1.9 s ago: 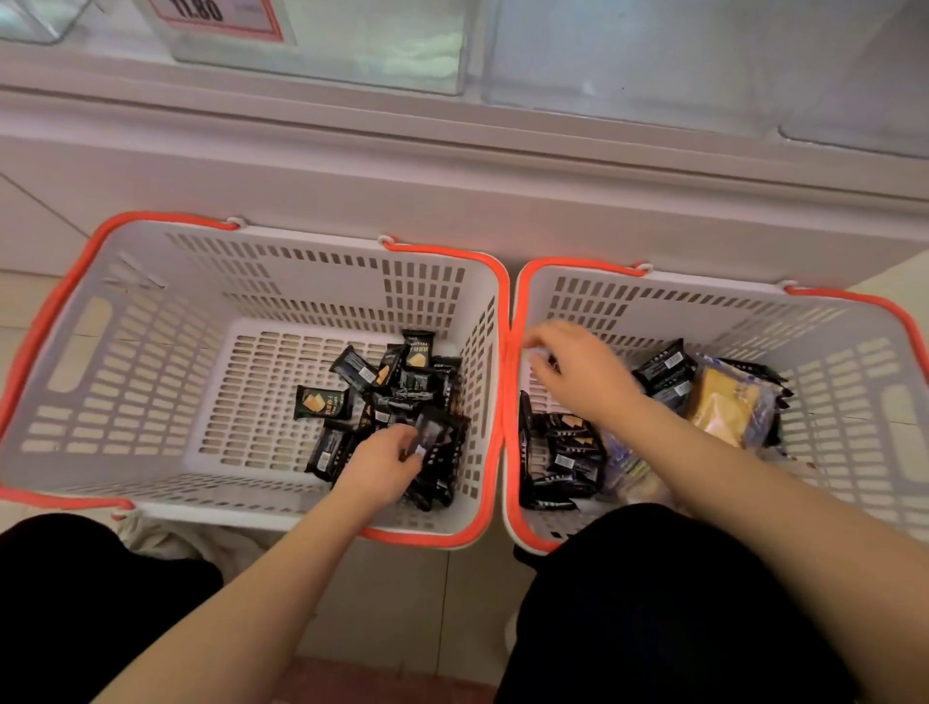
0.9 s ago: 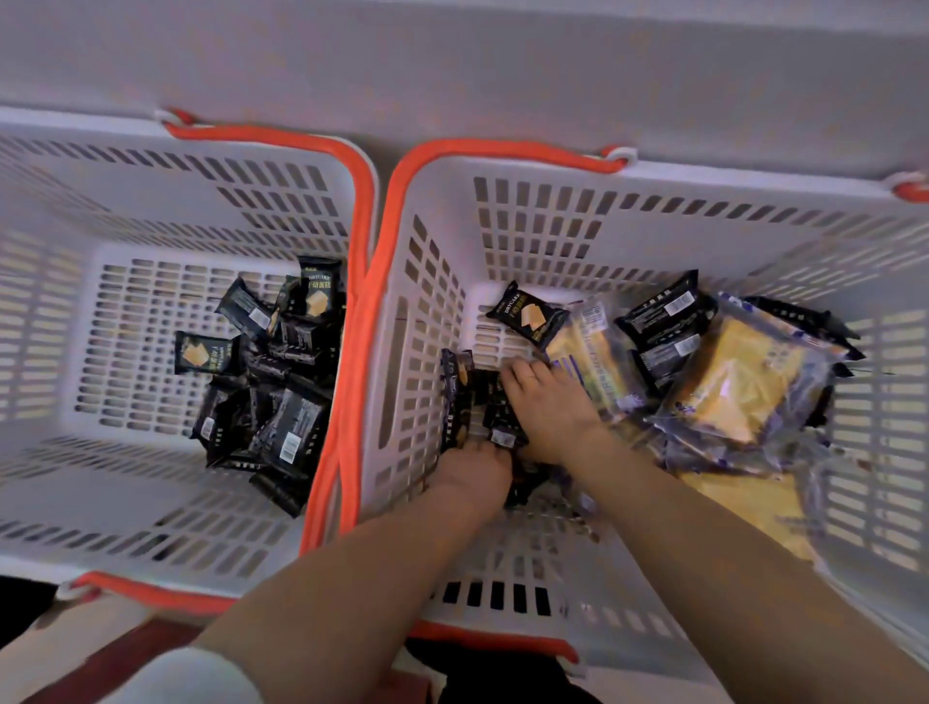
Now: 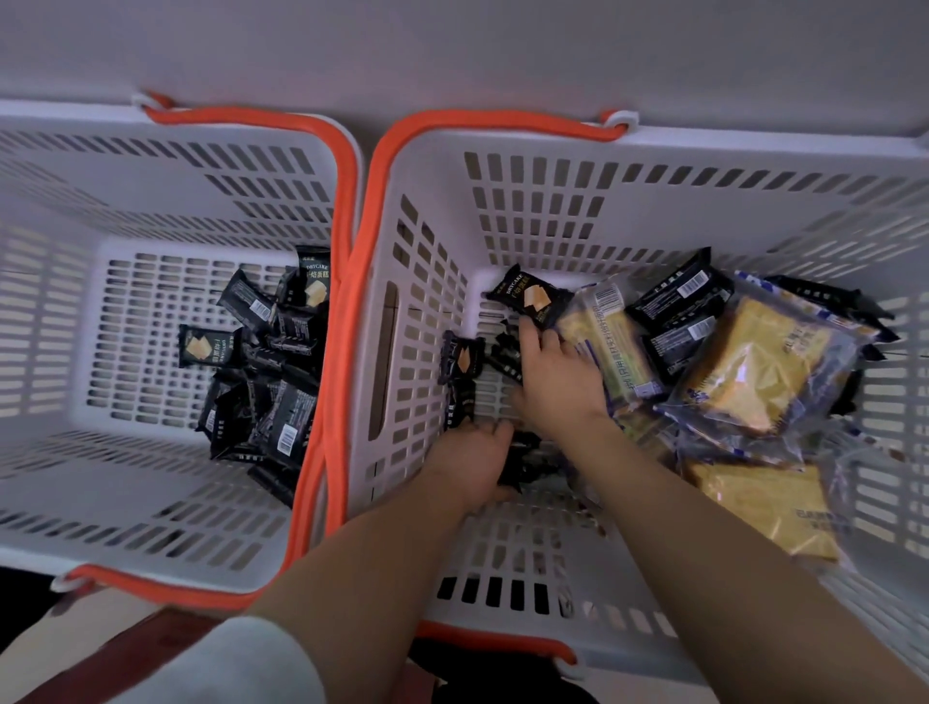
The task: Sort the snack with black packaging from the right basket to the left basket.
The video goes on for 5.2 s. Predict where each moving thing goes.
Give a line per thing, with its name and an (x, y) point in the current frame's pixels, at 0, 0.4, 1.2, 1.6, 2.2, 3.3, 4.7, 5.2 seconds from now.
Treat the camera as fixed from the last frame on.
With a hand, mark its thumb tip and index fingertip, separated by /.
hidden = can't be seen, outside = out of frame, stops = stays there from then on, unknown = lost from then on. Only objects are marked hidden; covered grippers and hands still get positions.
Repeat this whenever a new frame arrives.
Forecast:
black snack packets: (520, 460) (537, 439) (128, 411) hidden hidden hidden hidden hidden
black snack packets: (508, 353) (601, 341) (25, 453) hidden hidden hidden hidden hidden
black snack packets: (460, 375) (460, 375) (460, 375) (460, 375) (458, 430) (462, 447) (242, 432) hidden
black snack packets: hidden hidden (480, 464) (480, 464) (494, 434) (536, 301) (202, 496) hidden
left hand: (513, 488)/(504, 427) (532, 452)/(524, 422) (134, 422)/(133, 406) (304, 450)/(321, 423) (484, 370)/(488, 344) (461, 432)/(494, 410) (138, 466)/(180, 465) (344, 497)/(374, 456)
right hand: (509, 388)/(527, 314) (587, 332)/(613, 286) (214, 409)/(216, 324) (510, 407)/(500, 384) (514, 438)/(501, 398) (534, 326)/(545, 287) (152, 489)/(192, 478) (416, 479)/(424, 489)

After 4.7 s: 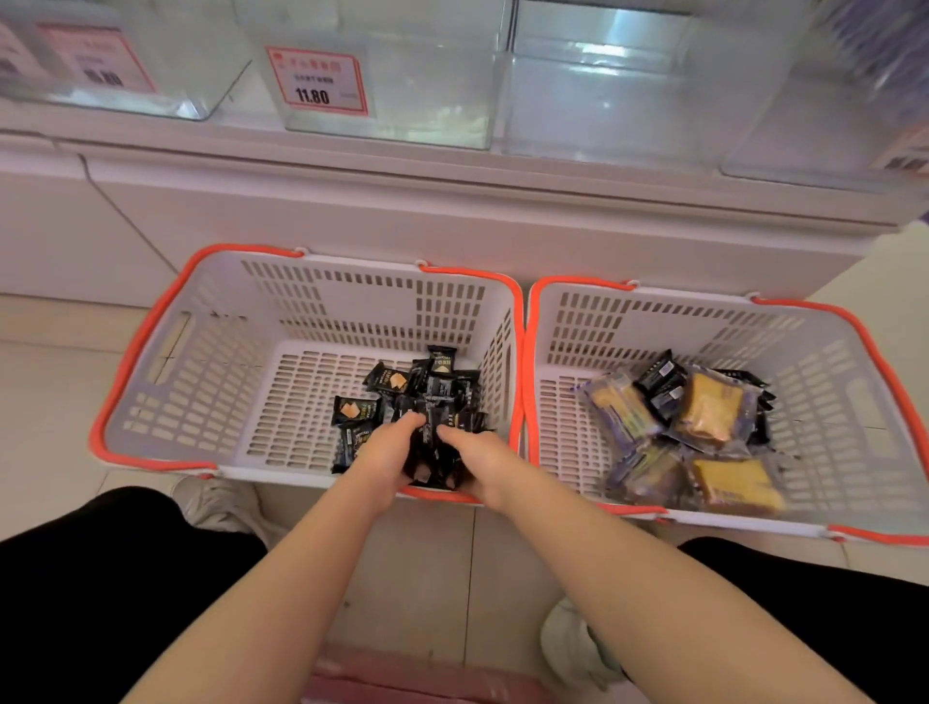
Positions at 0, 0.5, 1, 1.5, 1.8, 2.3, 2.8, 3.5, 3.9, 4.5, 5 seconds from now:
bunch of black snack packets: (663, 385) (663, 385) (663, 385) (663, 385) (663, 385) (663, 385) (663, 385) (689, 393) (685, 402) (667, 398) (640, 329)
yellow bread in clear wrapper: (713, 408) (713, 408) (709, 408) (643, 406) (574, 435) (591, 423) (591, 460) stops
yellow bread in clear wrapper: (734, 483) (734, 483) (734, 483) (734, 483) (726, 489) (688, 470) (707, 484) stops
yellow bread in clear wrapper: (620, 408) (625, 403) (630, 397) (633, 395) (635, 393) (635, 393) (635, 398) (622, 378) (622, 378) hidden hidden
left hand: (423, 419)/(436, 426) (573, 396)/(578, 385) (650, 430)/(640, 419) (642, 391)/(632, 397) (579, 418)/(564, 409) (656, 423)/(630, 389) (616, 406)/(620, 385) (693, 412)/(655, 369) (679, 416)/(660, 389) (673, 392)/(647, 371) (606, 311)/(586, 299)
right hand: (433, 430)/(432, 440) (595, 396)/(595, 406) (729, 422)/(734, 434) (664, 409)/(666, 401) (675, 462)/(671, 435) (677, 432)/(698, 432) (704, 403)/(707, 393) (695, 415)/(707, 377) (703, 431)/(692, 382) (704, 418)/(691, 394) (648, 304)/(654, 297)

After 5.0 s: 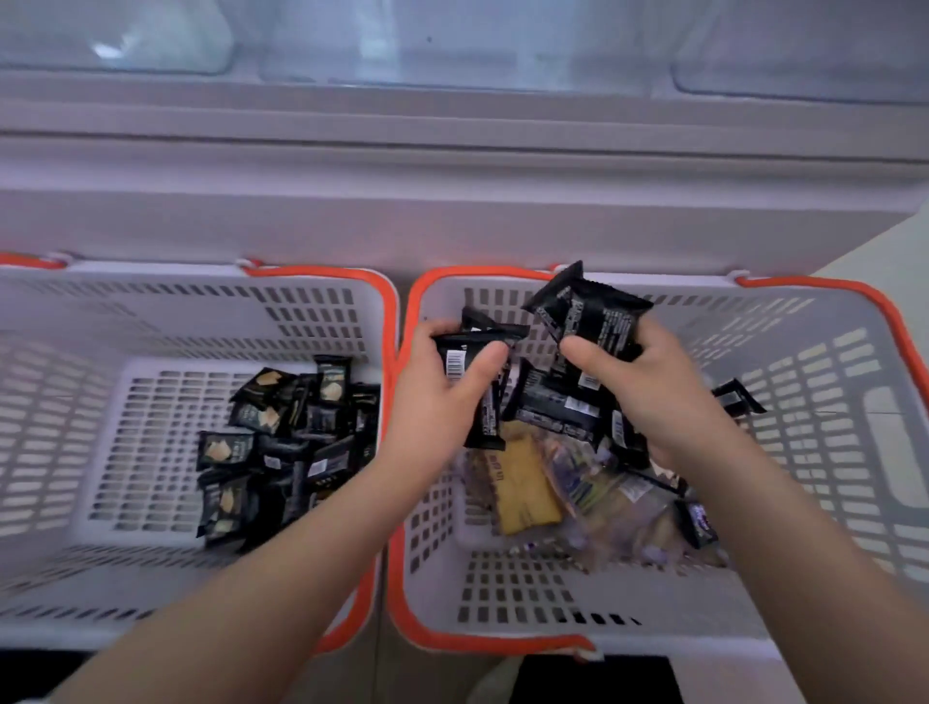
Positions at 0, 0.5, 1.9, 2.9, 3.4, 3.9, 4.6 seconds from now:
bunch of black snack packets: (552, 370) (159, 463) hidden hidden hidden hidden hidden
black snack packets: (660, 450) (660, 450) (660, 450) (599, 408) (602, 422) (462, 435) (267, 529)
black snack packets: (733, 401) (733, 401) (733, 401) (717, 400) (706, 425) (559, 412) (295, 539)
left hand: (498, 344)/(469, 323) (220, 425)/(208, 425) (582, 408)/(609, 368) (628, 401)/(601, 379) (633, 423)/(606, 379) (486, 404)/(485, 379) (258, 532)/(238, 511)
right hand: (561, 331)/(572, 317) (233, 410)/(267, 397) (631, 473)/(646, 400) (695, 418)/(700, 374) (699, 419)/(697, 396) (539, 385)/(555, 366) (293, 513)/(311, 490)

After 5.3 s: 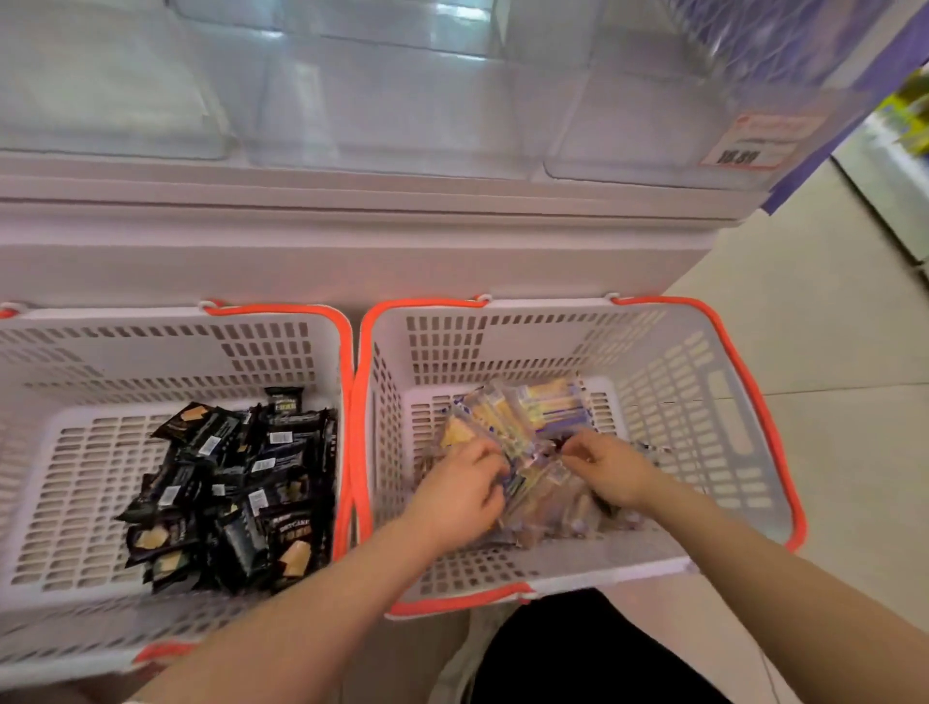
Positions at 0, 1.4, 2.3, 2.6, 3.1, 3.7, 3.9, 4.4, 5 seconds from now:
black snack packet: hidden (516, 471) (425, 408) (276, 428) hidden hidden hidden hidden hidden
black snack packet: hidden (605, 493) (465, 424) (308, 447) hidden hidden hidden hidden hidden
yellow bread in clear wrapper: (462, 499) (462, 499) (462, 499) (462, 499) (462, 499) (462, 499) (462, 499) (426, 497) (438, 501)
yellow bread in clear wrapper: (581, 511) (581, 511) (581, 511) (581, 511) (581, 511) (581, 511) (574, 509) (501, 481) (529, 481)
yellow bread in clear wrapper: (501, 421) (501, 421) (501, 421) (501, 421) (501, 421) (501, 421) (487, 404) (455, 402) (456, 406)
yellow bread in clear wrapper: (540, 501) (540, 501) (540, 501) (540, 501) (540, 501) (540, 501) (540, 501) (478, 481) (503, 503)
yellow bread in clear wrapper: hidden (633, 475) (633, 475) (633, 475) (633, 475) (632, 457) (632, 453) (632, 453) (596, 462)
left hand: (500, 481)/(507, 465) (523, 453)/(518, 449) (422, 395)/(421, 377) (303, 436)/(276, 403) (347, 462)/(357, 427) (522, 481)/(539, 448) (501, 456)/(535, 417) (456, 439)/(453, 439) (520, 472)/(508, 444)
right hand: (561, 458)/(563, 458) (603, 511)/(578, 470) (438, 377)/(453, 381) (343, 406)/(346, 405) (453, 453)/(443, 470) (587, 452)/(615, 450) (568, 448)/(596, 467) (493, 450)/(489, 441) (594, 458)/(604, 465)

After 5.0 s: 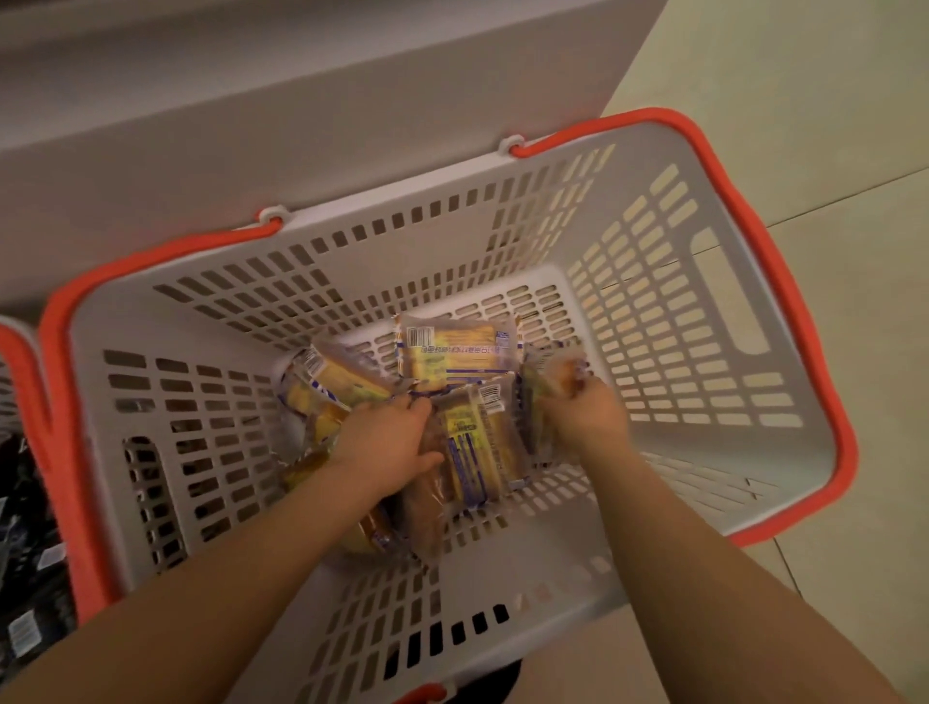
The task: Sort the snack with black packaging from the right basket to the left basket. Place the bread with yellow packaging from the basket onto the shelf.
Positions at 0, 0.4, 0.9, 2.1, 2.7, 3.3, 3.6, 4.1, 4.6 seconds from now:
white basket with orange handles: (26, 494) (26, 494) (26, 494) hidden hidden outside stops
white basket with orange handles: (443, 399) (443, 399) (443, 399) (443, 399) (443, 399) (443, 399) (482, 417) (291, 486) (189, 559)
yellow bread in clear wrapper: (348, 508) (343, 528) (343, 511) stops
yellow bread in clear wrapper: (334, 380) (330, 380) (92, 521) stops
yellow bread in clear wrapper: (425, 501) (405, 508) stops
yellow bread in clear wrapper: (552, 395) (502, 393) (279, 561) stops
left hand: (445, 446)/(426, 407) (368, 433)/(371, 414) (118, 622)/(140, 586) outside outside outside/(70, 672) (192, 627)/(202, 579) outside outside
right hand: (547, 392)/(564, 393) (471, 433)/(495, 377) (279, 529)/(273, 479) outside outside (275, 628)/(264, 610) (423, 671)/(388, 578) outside outside

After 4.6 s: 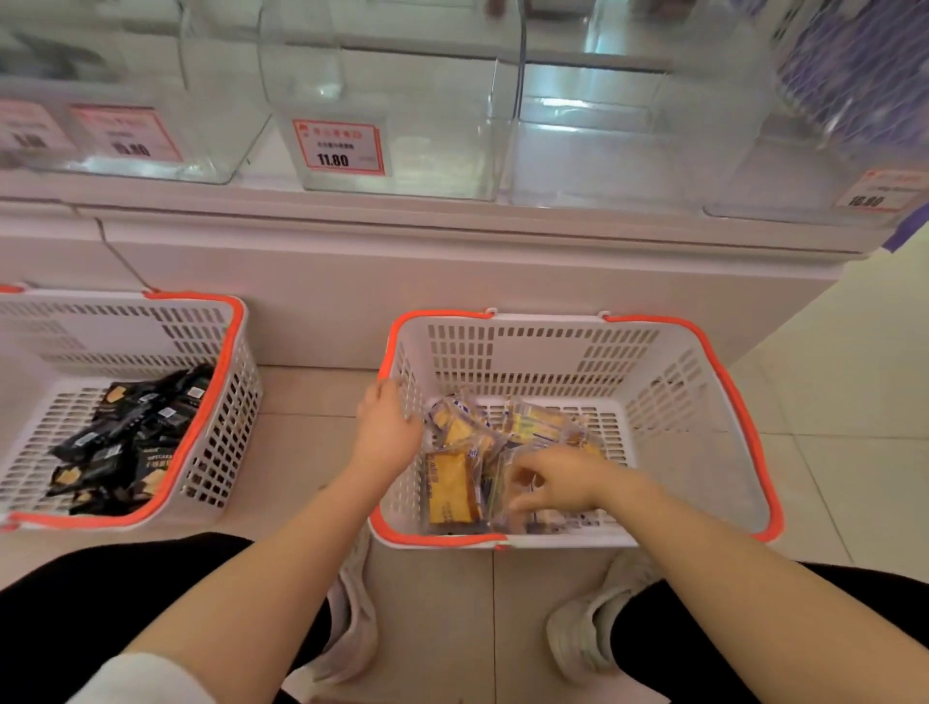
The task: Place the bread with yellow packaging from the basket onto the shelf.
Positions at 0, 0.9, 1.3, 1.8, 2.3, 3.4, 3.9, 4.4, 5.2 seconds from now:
clear plastic shelf bin: (610, 123) (627, 99) (650, 146) (643, 139) stops
yellow bread in clear wrapper: (451, 488) (451, 488) (451, 488) (451, 488) (462, 457) (470, 472) (470, 472) hidden hidden
yellow bread in clear wrapper: (508, 494) (508, 494) (508, 494) (508, 494) (510, 480) (565, 312) (573, 243) (617, 111) (599, 115)
left hand: (409, 414)/(400, 387) (594, 107)/(578, 101) (605, 167)/(598, 154) (517, 364)/(528, 349) (467, 471)/(464, 480) (541, 292)/(542, 289) (535, 218)/(531, 228) (515, 142)/(515, 125) (558, 66)/(542, 28)
right hand: (506, 503)/(514, 484) (654, 104)/(664, 122) (687, 163)/(692, 176) (584, 361)/(575, 362) (512, 489)/(520, 510) (635, 343)/(650, 322) (668, 238)/(676, 255) (702, 144)/(706, 133) (605, 121)/(609, 102)

